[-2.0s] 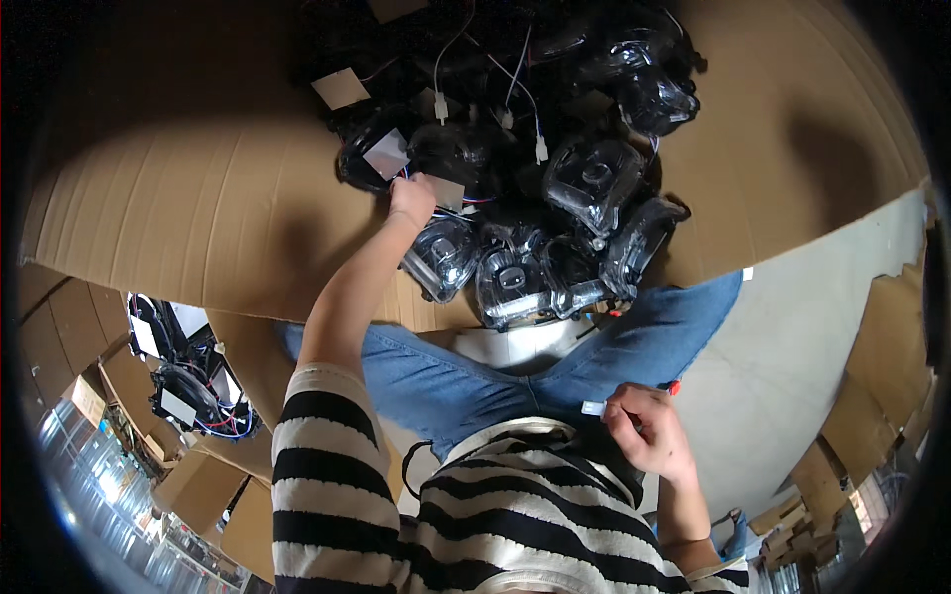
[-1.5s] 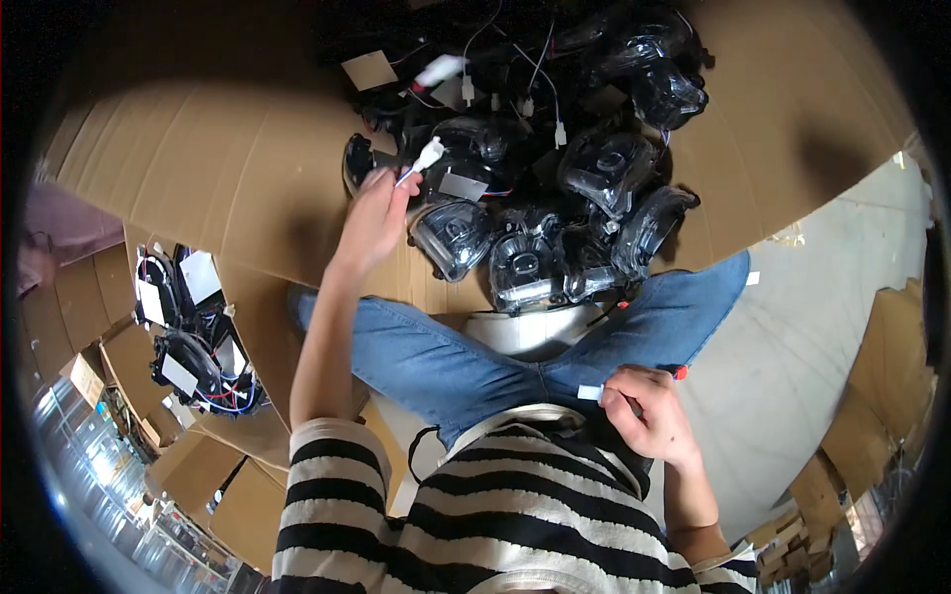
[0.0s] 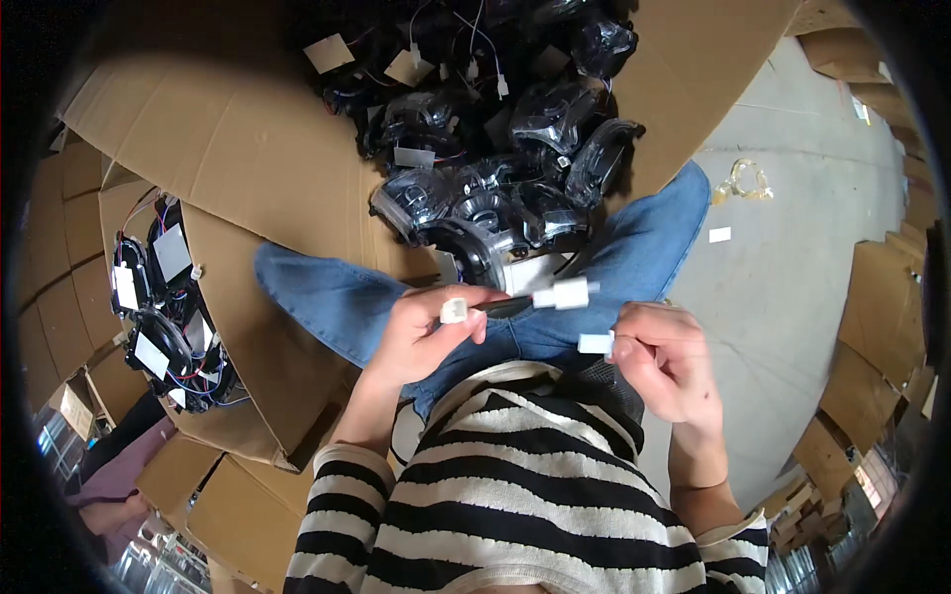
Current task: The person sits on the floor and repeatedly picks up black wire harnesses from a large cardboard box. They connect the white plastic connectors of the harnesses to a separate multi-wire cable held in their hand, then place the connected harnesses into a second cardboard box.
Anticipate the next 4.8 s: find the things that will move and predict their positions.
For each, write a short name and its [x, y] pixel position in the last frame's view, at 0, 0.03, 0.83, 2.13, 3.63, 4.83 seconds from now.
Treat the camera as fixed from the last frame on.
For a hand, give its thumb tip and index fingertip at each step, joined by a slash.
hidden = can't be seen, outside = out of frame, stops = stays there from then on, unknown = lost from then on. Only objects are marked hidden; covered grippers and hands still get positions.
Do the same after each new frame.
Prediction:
white test connector with multi-wire cable: [594, 343] [598, 341] [586, 373] [615, 319] hidden hidden
large cardboard box: [453, 111] [453, 111] [453, 111] [453, 111] [432, 13] [464, 60]
black lamp with wire harness: [464, 252] [464, 252] [478, 271] hidden [167, 343] [167, 343]
left hand: [474, 313]/[495, 295] [472, 313]/[493, 298] [474, 325]/[459, 360] [178, 341]/[147, 332] [195, 70]/[199, 82] [187, 121]/[169, 125]
right hand: [613, 342]/[614, 348] [616, 344]/[617, 350] [623, 380]/[630, 374] [631, 330]/[634, 330] [722, 12]/[726, 9] [729, 27]/[732, 28]

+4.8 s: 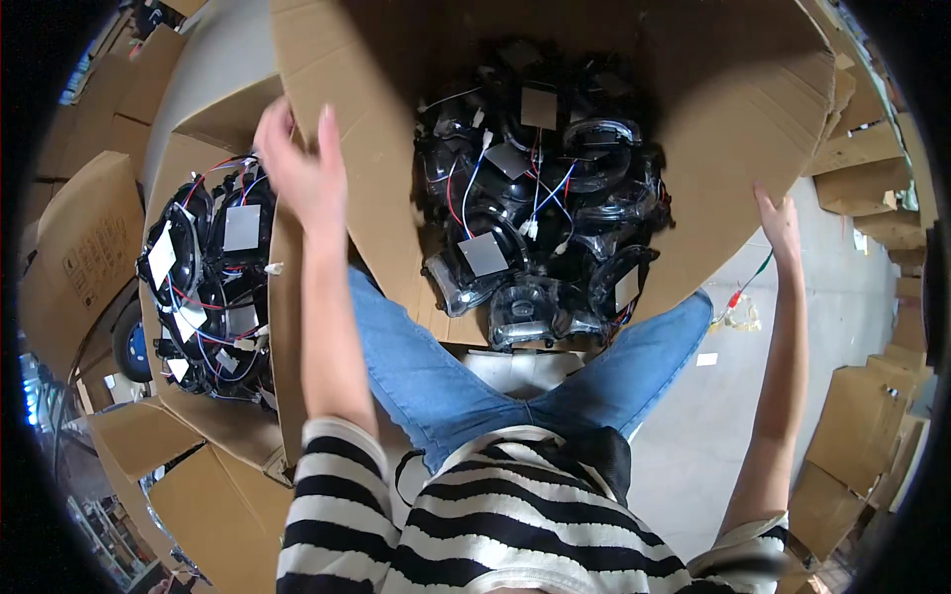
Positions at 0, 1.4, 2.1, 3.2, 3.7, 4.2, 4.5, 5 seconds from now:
white test connector with multi-wire cable: hidden [581, 432] [563, 439] [609, 420] [595, 422] [625, 421] [623, 419] [603, 417]
large cardboard box: [542, 163] [541, 189] stops
black lamp with wire harness: [487, 252] [508, 345] [529, 324] [506, 341] [520, 344] [517, 351] [173, 313] hidden
left hand: [326, 123]/[304, 116] [515, 352]/[525, 323] [518, 388]/[537, 333] [518, 401]/[533, 384] [515, 418]/[530, 410] [397, 418]/[409, 396] [73, 345]/[62, 336] [506, 188]/[514, 180]
right hand: [758, 182]/[760, 180] [592, 445]/[590, 437] [577, 439]/[578, 431] [621, 421]/[622, 418] [615, 423]/[618, 418] [639, 424]/[641, 420] [641, 421]/[643, 418] [621, 423]/[623, 418]

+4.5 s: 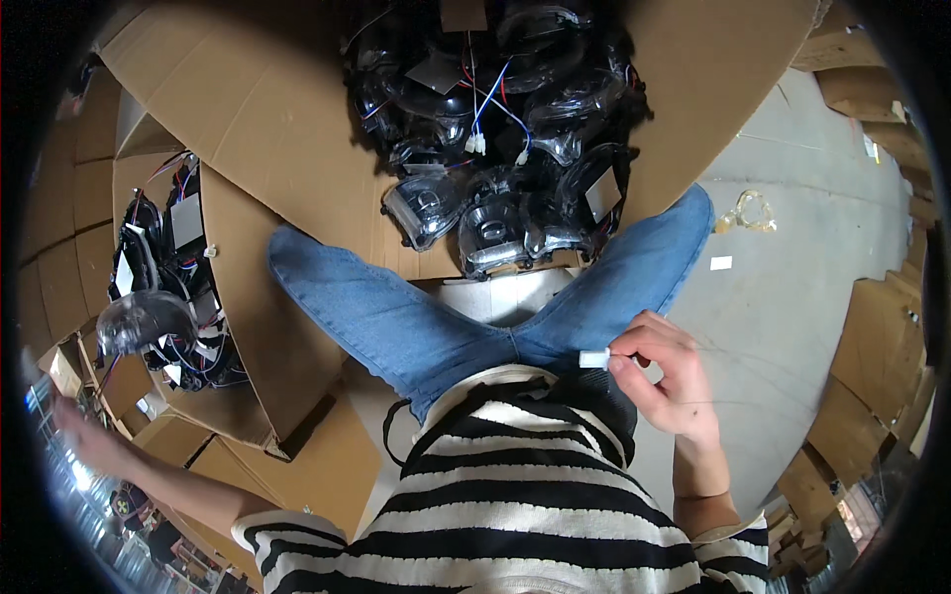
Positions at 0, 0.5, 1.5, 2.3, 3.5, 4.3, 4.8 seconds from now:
white test connector with multi-wire cable: [594, 359] [574, 356] [566, 347] [549, 359] [571, 363] [549, 338] [588, 360]
black lamp with wire harness: [434, 83] [434, 83] [440, 82] [493, 265] [480, 278] [478, 261] [488, 284]
left hand: [71, 386]/[63, 382] [440, 104]/[450, 93] [461, 87]/[468, 79] [485, 262]/[493, 251] [494, 336]/[506, 328] [479, 327]/[506, 303] [501, 340]/[521, 312]
right hand: [618, 362]/[620, 359] [598, 362]/[599, 356] [590, 352]/[594, 350] [572, 361]/[572, 356] [592, 368]/[593, 359] [563, 349]/[568, 350] [606, 363]/[607, 360]

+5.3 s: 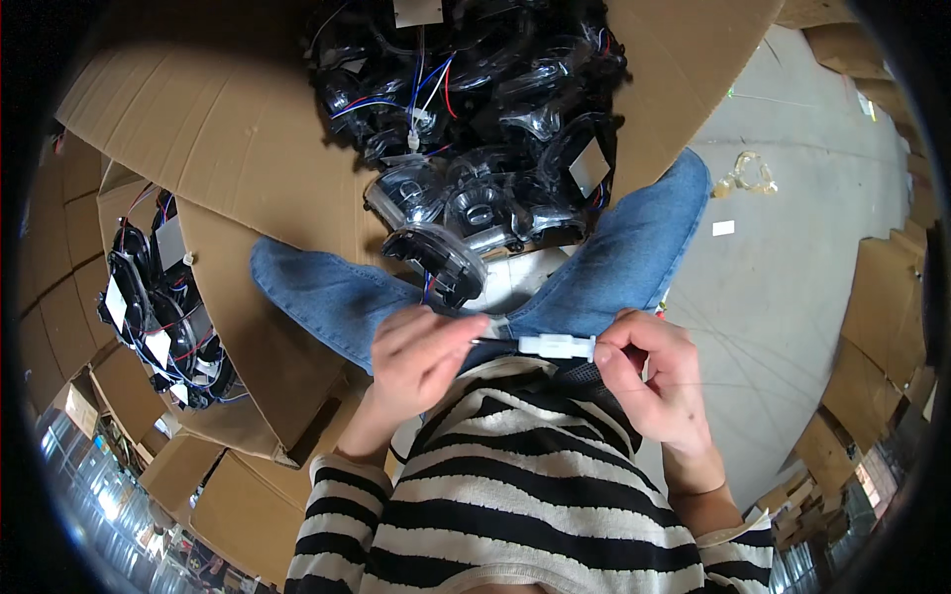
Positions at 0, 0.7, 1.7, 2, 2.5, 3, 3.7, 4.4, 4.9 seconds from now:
white test connector with multi-wire cable: [580, 347] [579, 355] [559, 324] [538, 327] [519, 357] [513, 373] [525, 322] [579, 351] [560, 355]
black lamp with wire harness: [434, 263] [125, 304] hidden hidden hidden hidden hidden hidden hidden
black lamp with wire harness: [418, 13] [418, 13] [408, 19] [387, 172] [411, 235] [424, 267] [454, 254] stops
right hand: [598, 359]/[600, 361] [598, 356]/[597, 356] [583, 324]/[581, 327] [564, 325]/[561, 325] [543, 360]/[543, 358] [538, 374]/[538, 368] [548, 327]/[553, 325] [601, 353]/[601, 350] [579, 359]/[577, 359]

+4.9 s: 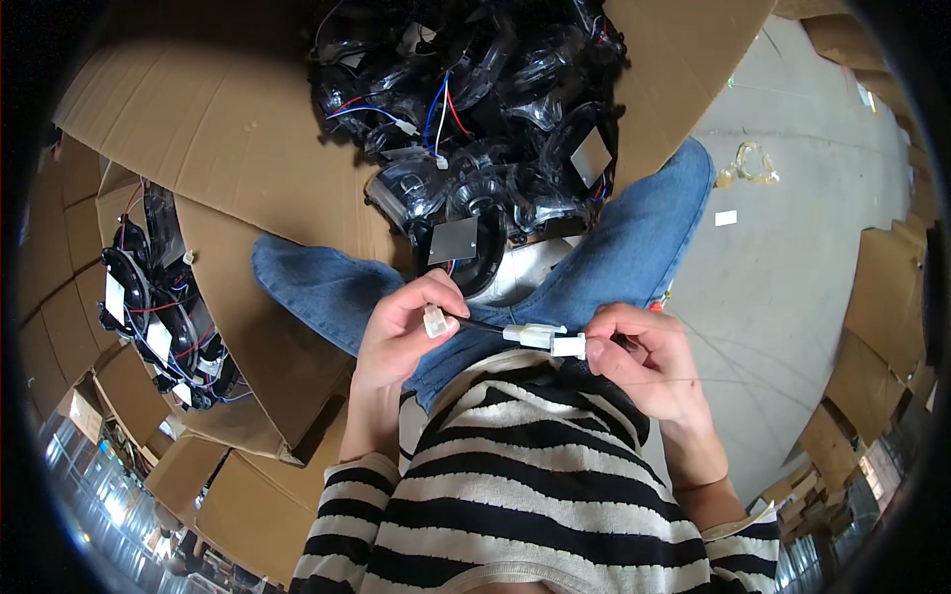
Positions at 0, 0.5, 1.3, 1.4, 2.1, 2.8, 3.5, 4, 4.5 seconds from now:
white test connector with multi-wire cable: [569, 346] [557, 330] [562, 335] [562, 328] [552, 328] [537, 361] [527, 328] [518, 318] [570, 328]
black lamp with wire harness: [461, 249] [459, 238] [111, 234] [135, 208] hidden hidden hidden hidden hidden
black lamp with wire harness: [480, 56] [480, 56] [480, 56] [480, 56] [415, 134] [435, 248] [448, 227] [458, 210] [452, 268]
left hand: [459, 328]/[461, 317] [459, 327]/[462, 315] [55, 238]/[39, 241] [263, 148]/[268, 116] [406, 112]/[409, 107] [480, 305]/[503, 254] [484, 273]/[471, 214] [480, 262]/[491, 226] [472, 299]/[468, 229]
right hand: [589, 349]/[586, 350] [581, 327]/[583, 331] [589, 334]/[587, 339] [585, 327]/[582, 331] [576, 327]/[574, 329] [560, 363]/[560, 358] [549, 333]/[552, 342] [533, 320]/[528, 335] [593, 326]/[587, 331]

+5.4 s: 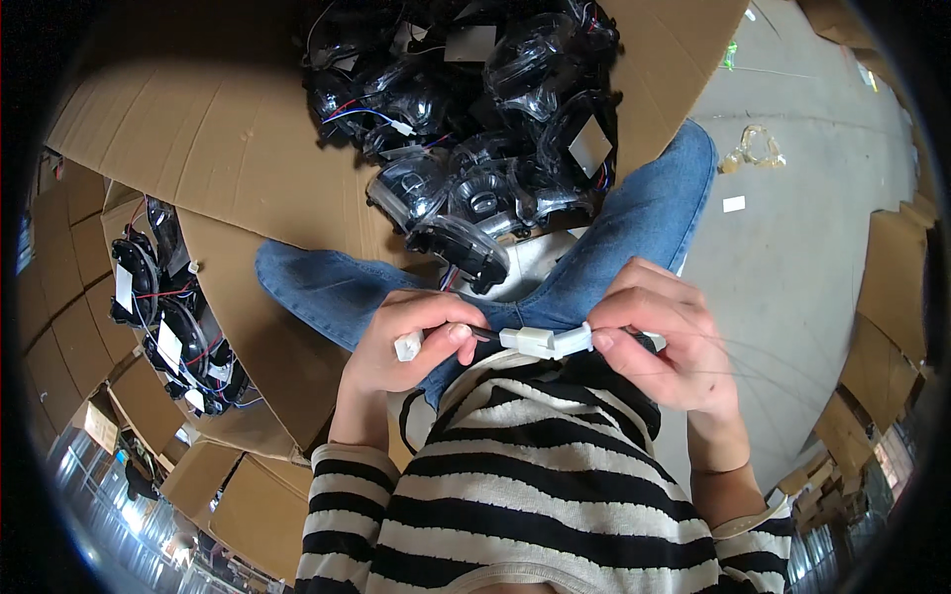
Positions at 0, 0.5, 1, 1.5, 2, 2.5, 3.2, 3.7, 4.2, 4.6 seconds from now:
white test connector with multi-wire cable: [574, 340] [571, 365] [590, 332] [569, 313] [577, 288] [562, 296] [527, 346] [512, 316] [580, 314] [596, 316]
black lamp with wire harness: [458, 249] [469, 262] [115, 280] [135, 237] stops
black lamp with wire harness: [470, 48] [470, 48] [470, 48] [470, 48] [465, 56] [442, 73] [435, 216] [429, 215] [455, 231] [442, 244]
left hand: [465, 329]/[475, 329] [462, 383]/[472, 372] [37, 297]/[36, 292] [418, 74]/[434, 71] [427, 46]/[425, 49] [405, 65]/[411, 81] [430, 233]/[428, 180] [464, 285]/[472, 219] [472, 295]/[490, 266] [457, 305]/[464, 308]
right hand: [599, 334]/[602, 329] [598, 353]/[599, 349] [610, 333]/[608, 329] [592, 312]/[589, 311] [600, 288]/[596, 288] [584, 295]/[581, 292] [553, 342]/[555, 338] [541, 321]/[543, 316] [598, 323]/[595, 313] [616, 318]/[618, 304]

